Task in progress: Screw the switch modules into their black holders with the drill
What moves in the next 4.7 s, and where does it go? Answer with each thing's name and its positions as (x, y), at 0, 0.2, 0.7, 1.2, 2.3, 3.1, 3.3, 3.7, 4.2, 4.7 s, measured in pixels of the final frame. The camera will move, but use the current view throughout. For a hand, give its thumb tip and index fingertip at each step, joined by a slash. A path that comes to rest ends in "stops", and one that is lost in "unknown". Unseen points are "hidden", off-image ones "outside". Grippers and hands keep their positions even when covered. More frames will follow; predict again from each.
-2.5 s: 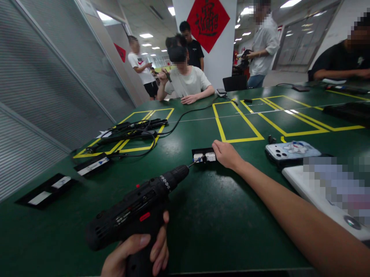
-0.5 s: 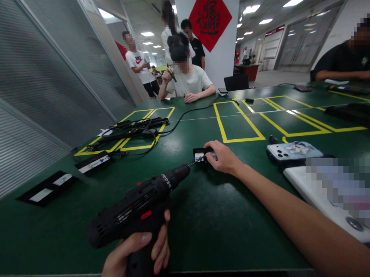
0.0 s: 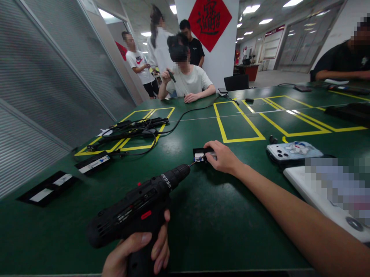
black cordless drill: (140, 211) (140, 211) (140, 211) (133, 214) (197, 232) (229, 219) stops
white switch module: (201, 157) (201, 157) (201, 157) (201, 157) (205, 156) (205, 156) (205, 156) (204, 158) (212, 157) (212, 157)
left hand: (152, 231)/(169, 217) (152, 230)/(169, 216) (152, 231)/(169, 217) (145, 236)/(166, 215) (178, 247)/(192, 214) (212, 238)/(229, 199) (209, 210)/(218, 177) (206, 167)/(209, 151) (209, 165)/(210, 155) (208, 165)/(210, 154)
right hand: (206, 155)/(204, 149) (205, 154)/(204, 149) (206, 154)/(204, 149) (205, 154)/(204, 148) (225, 133)/(224, 132) (214, 139)/(214, 138) (205, 139)/(206, 138) (206, 147)/(206, 146) (209, 150)/(208, 149) (208, 150)/(208, 150)

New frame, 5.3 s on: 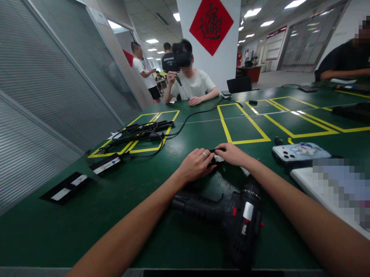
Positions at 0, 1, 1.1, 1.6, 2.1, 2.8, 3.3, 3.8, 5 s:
black plastic holder: (214, 157) (211, 157) (211, 157) (210, 157) (211, 157) (209, 162) (209, 162) (210, 160) (136, 190)
white switch module: (217, 158) (212, 159) (212, 159) (212, 160) (213, 159) (213, 160) (212, 155) (214, 147) (221, 149)
small black clip: (213, 160) (184, 155) stops
left hand: (215, 166)/(215, 156) (186, 157)/(188, 150) (185, 157)/(186, 149) (185, 152)/(188, 150) (186, 150)/(188, 147) (206, 165)/(213, 152) (207, 161)/(210, 151) (211, 166)/(210, 152) (144, 191)/(125, 185)
right hand: (213, 153)/(213, 152) (214, 152)/(214, 152) (214, 153)/(214, 152) (214, 152)/(214, 152) (215, 153)/(215, 152) (215, 167)/(215, 157) (217, 157)/(216, 156) (219, 146)/(219, 148) (223, 146)/(222, 147)

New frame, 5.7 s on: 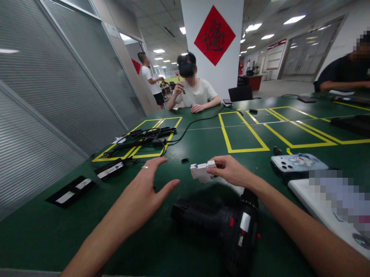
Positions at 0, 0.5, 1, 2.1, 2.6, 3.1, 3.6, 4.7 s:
white switch module: (203, 171) (177, 166) (131, 183) (143, 188) (146, 186) (138, 196) stops
small black clip: (185, 161) (185, 161) (185, 161) (185, 161) (185, 161) (185, 161) (183, 162) (129, 183)
left hand: (175, 181)/(167, 158) (184, 172)/(177, 169) (140, 180)/(129, 179) (149, 189)/(140, 193) (160, 187)/(143, 187) (146, 177)/(139, 172) (130, 168)/(136, 169) (128, 178)/(133, 176)
right hand: (208, 171)/(207, 172) (204, 173)/(201, 165) (204, 175)/(201, 176) (204, 177)/(202, 179) (204, 178)/(202, 180) (199, 166)/(199, 162) (183, 162)/(184, 157) (130, 188)/(134, 189)

